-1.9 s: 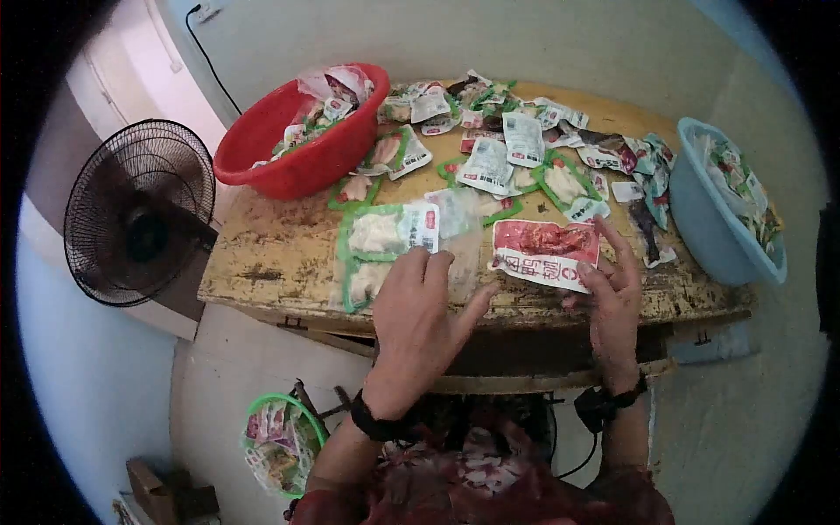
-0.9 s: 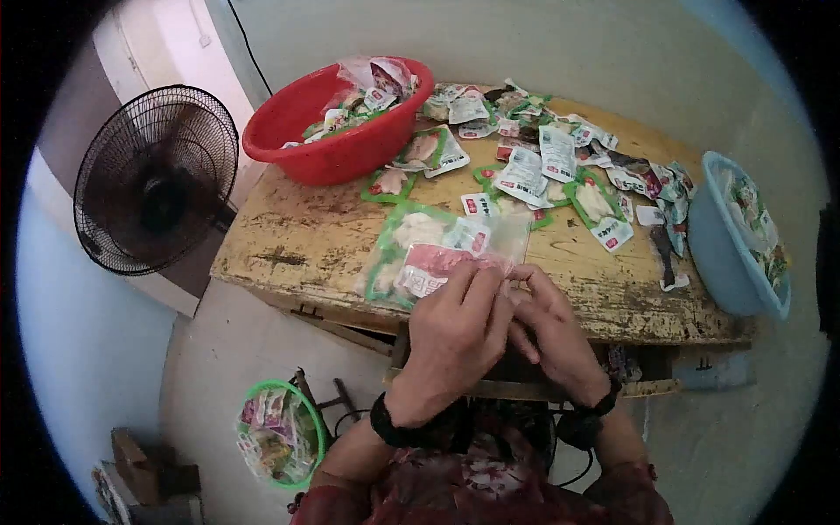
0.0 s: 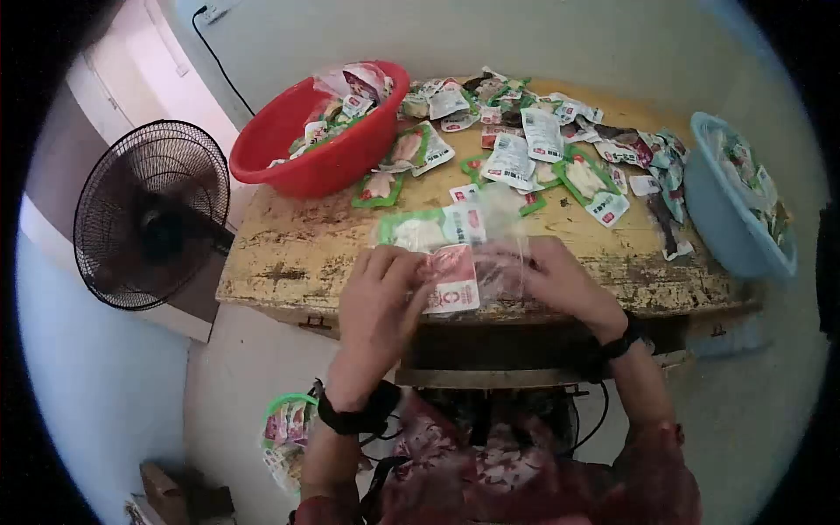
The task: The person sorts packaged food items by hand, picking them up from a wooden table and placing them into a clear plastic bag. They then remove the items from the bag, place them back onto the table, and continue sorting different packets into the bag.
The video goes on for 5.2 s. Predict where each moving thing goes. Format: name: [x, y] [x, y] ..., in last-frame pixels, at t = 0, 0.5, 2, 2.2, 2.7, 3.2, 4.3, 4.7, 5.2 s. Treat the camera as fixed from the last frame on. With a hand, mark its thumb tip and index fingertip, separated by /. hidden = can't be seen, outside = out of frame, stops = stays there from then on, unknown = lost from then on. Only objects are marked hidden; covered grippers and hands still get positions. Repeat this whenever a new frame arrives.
red and white snack packet: [446, 278] [427, 280] [440, 238] [442, 227] [451, 237] [441, 234] [459, 236] [464, 237] [470, 238]
clear zip bag with green packets: [446, 249] [459, 260] [387, 211] [390, 206] [398, 210] [394, 214] [412, 190] [417, 192] [428, 192]
left hand: [429, 285]/[422, 258] [414, 271]/[433, 191] [406, 280]/[393, 246] [410, 274]/[400, 242] [389, 290]/[386, 246] [385, 281]/[382, 253] [312, 151]/[323, 141] [315, 144]/[331, 132] [340, 140]/[347, 121]
right hand: [505, 268]/[482, 257] [572, 273]/[563, 258] [449, 270]/[451, 212] [442, 263]/[450, 200] [448, 274]/[440, 218] [445, 275]/[439, 222] [490, 99]/[476, 103] [500, 95]/[485, 94] [501, 104]/[491, 102]

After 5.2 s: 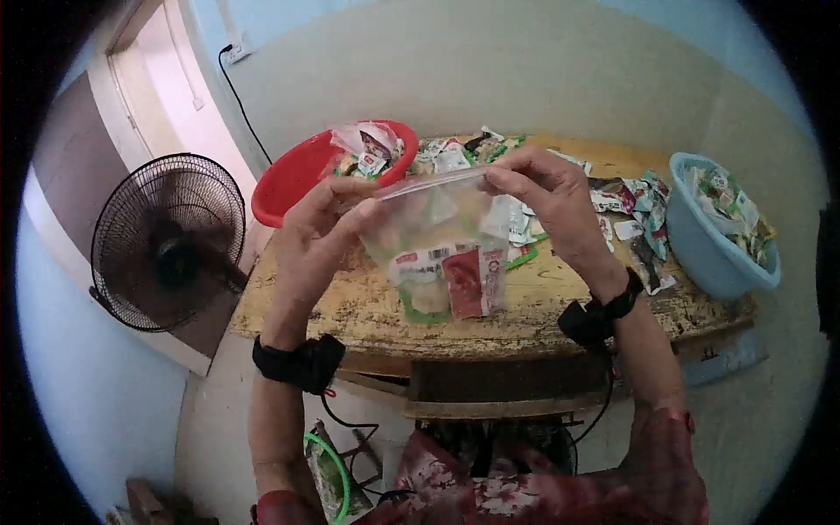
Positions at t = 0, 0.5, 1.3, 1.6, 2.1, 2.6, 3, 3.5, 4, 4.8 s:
red and white snack packet: [472, 281] [474, 285] [485, 285] [478, 286] [460, 277] [468, 280] [474, 283] [476, 291] [479, 293] [480, 301]
clear zip bag with green packets: [440, 244] [451, 255] [450, 252] [442, 256] [417, 238] [433, 249] [438, 255] [439, 259] [445, 279] [445, 279]
left hand: [373, 200]/[377, 184] [461, 190]/[457, 171] [358, 214]/[367, 210] [350, 210]/[363, 200] [317, 229]/[327, 219] [333, 234]/[342, 226] [342, 223]/[349, 213] [400, 264]/[366, 214] [404, 284]/[401, 256] [393, 258]/[373, 217]
right hand: [496, 174]/[488, 171] [500, 175]/[492, 176] [518, 179]/[505, 182] [489, 281]/[490, 226] [473, 273]/[479, 246] [478, 278]/[480, 255] [486, 238]/[476, 233] [489, 238]/[476, 237] [492, 234]/[479, 237] [488, 254]/[506, 264]

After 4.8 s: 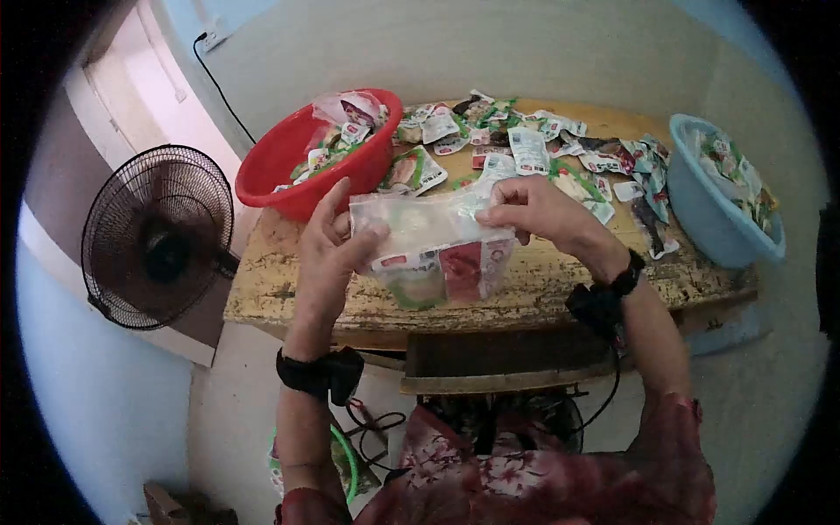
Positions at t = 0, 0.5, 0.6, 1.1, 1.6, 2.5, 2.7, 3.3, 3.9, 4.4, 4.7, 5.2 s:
red and white snack packet: [474, 268] [474, 266] [477, 267] [432, 262] [250, 414] [302, 483] [308, 480] hidden hidden hidden hidden hidden
clear zip bag with green packets: [436, 247] [444, 265] [446, 268] [405, 278] [257, 431] [308, 490] [315, 488] hidden hidden hidden hidden hidden
clear zip bag: hidden hidden hidden hidden hidden hidden hidden hidden hidden hidden [486, 348] [509, 328]
left hand: [377, 227]/[355, 186] [446, 246]/[444, 188] [459, 276]/[461, 221] [400, 276]/[395, 260] [239, 425]/[247, 426] [305, 492]/[306, 493] [286, 484]/[272, 482] [384, 357]/[382, 334] [499, 396]/[498, 361] [489, 397]/[494, 361] [486, 396]/[491, 361] [467, 372]/[463, 345]
right hand: [480, 217]/[500, 227] [489, 239]/[496, 239] [488, 245]/[495, 244] [490, 245]/[493, 249] [491, 251]/[490, 252] [497, 245]/[493, 240] [492, 252]/[492, 244] [664, 265]/[653, 251] [531, 367]/[524, 351] [514, 353]/[503, 331] [522, 371]/[510, 363] [521, 279]/[520, 256]

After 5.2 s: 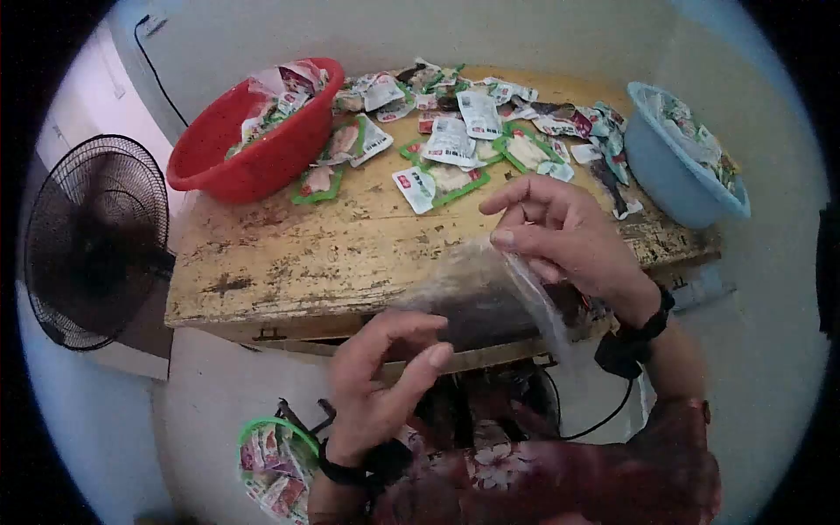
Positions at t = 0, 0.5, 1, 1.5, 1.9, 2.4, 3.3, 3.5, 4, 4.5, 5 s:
clear zip bag: [486, 295] [516, 311] [512, 276] [511, 282] [522, 260] [470, 276] [438, 240] [438, 235] [457, 258] [448, 272] [424, 247]
green and white snack packet: hidden hidden hidden hidden hidden hidden [421, 77] [414, 83] [404, 80] [483, 180] [500, 188]
green and white snack packet: hidden hidden hidden hidden hidden hidden hidden hidden [387, 52] [463, 155] [498, 178]
left hand: [443, 353]/[435, 321] [465, 286]/[462, 288] [439, 264]/[436, 253] [445, 285]/[410, 244] [437, 285]/[460, 269] [382, 265]/[394, 250] [380, 271]/[392, 246] [380, 264]/[392, 240] [374, 270]/[389, 252] [343, 269]/[354, 253] [329, 272]/[318, 238]
right hand: [497, 237]/[491, 212] [486, 233]/[489, 182] [535, 238]/[535, 244] [540, 273]/[543, 275] [520, 234]/[521, 247] [501, 127]/[501, 139] [413, 80]/[435, 67] [410, 97]/[415, 83] [409, 92]/[397, 56] [486, 200]/[478, 136] [511, 211]/[527, 194]

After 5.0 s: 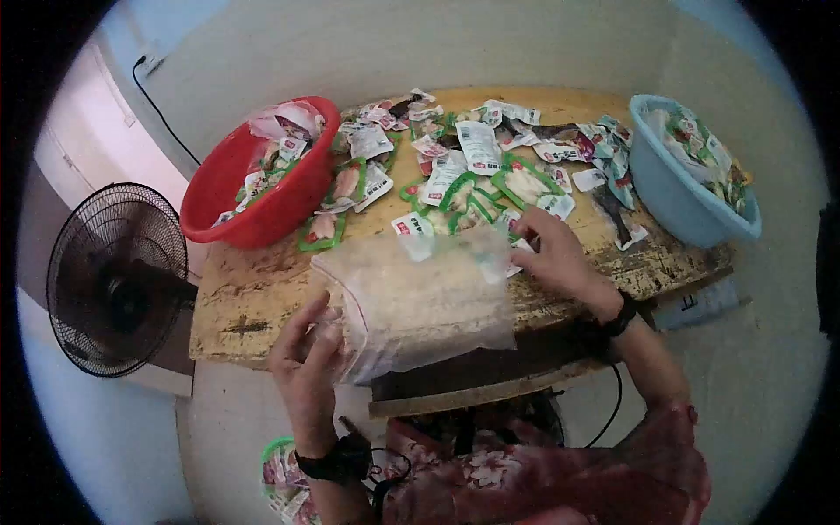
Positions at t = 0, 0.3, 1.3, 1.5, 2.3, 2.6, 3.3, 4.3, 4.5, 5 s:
clear zip bag: [417, 302] [444, 268] [484, 188] [416, 201] [368, 299] [382, 306] [401, 303] [398, 291] [383, 298] [375, 316]
green and white snack packet: [496, 231] [568, 150] [460, 228] [430, 256] [367, 316] [397, 315] [398, 314] [380, 291] [376, 297] [363, 296]
left hand: [331, 330]/[320, 297] [371, 333]/[335, 274] [446, 290]/[395, 198] [449, 301]/[422, 206] [453, 310]/[444, 233] [458, 321]/[442, 258] [324, 293]/[328, 293] [330, 287]/[299, 244] [311, 304]/[281, 265] [306, 315]/[290, 288]
right hand: [507, 255]/[523, 235] [603, 146]/[605, 144] [488, 259]/[498, 243] [445, 254]/[449, 226] [435, 306]/[423, 277] [428, 314]/[417, 290] [415, 302]/[415, 288] [424, 310]/[414, 283] [428, 309]/[421, 295] [414, 331]/[385, 315]

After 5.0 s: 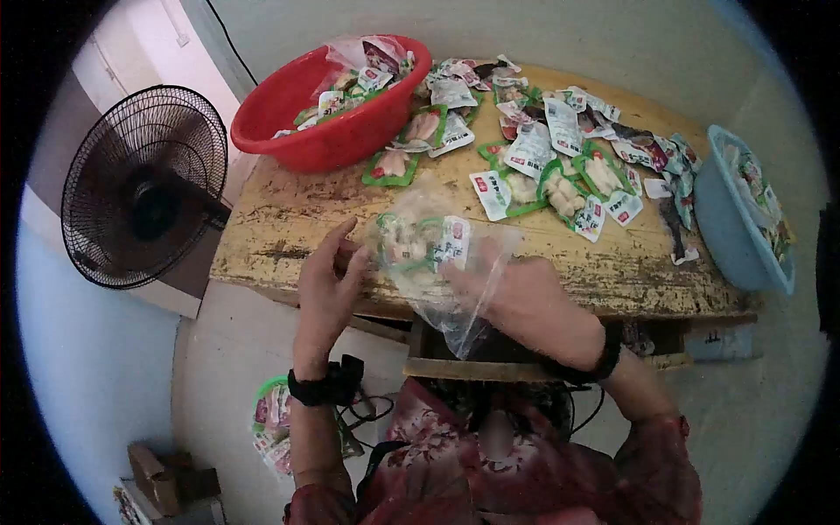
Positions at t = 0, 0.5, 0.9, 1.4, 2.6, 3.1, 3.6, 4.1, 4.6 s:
clear zip bag: [440, 266] [431, 262] [434, 255] [443, 270] [455, 263] [440, 264] [418, 250] [401, 243] [389, 252]
green and white snack packet: [420, 244] [413, 248] [414, 247] [420, 256] [392, 258] [390, 270] stops
green and white snack packet: [571, 199] [571, 199] [571, 199] [571, 199] [588, 209] [564, 290] [439, 243] [412, 224] [414, 227]
left hand: [363, 250]/[349, 218] [402, 269]/[369, 199] [380, 268]/[333, 208] [413, 265]/[419, 230] [482, 292]/[466, 246] [491, 285]/[486, 267] [514, 286]/[513, 266] [484, 262]/[481, 244] [490, 255]/[485, 233]
right hand: [477, 291]/[451, 267] [462, 291]/[434, 282] [487, 272]/[473, 256] [505, 300]/[468, 292] [605, 220]/[606, 200] [588, 286]/[581, 271] [479, 266]/[454, 225] [483, 263]/[467, 226] [481, 272]/[455, 236]

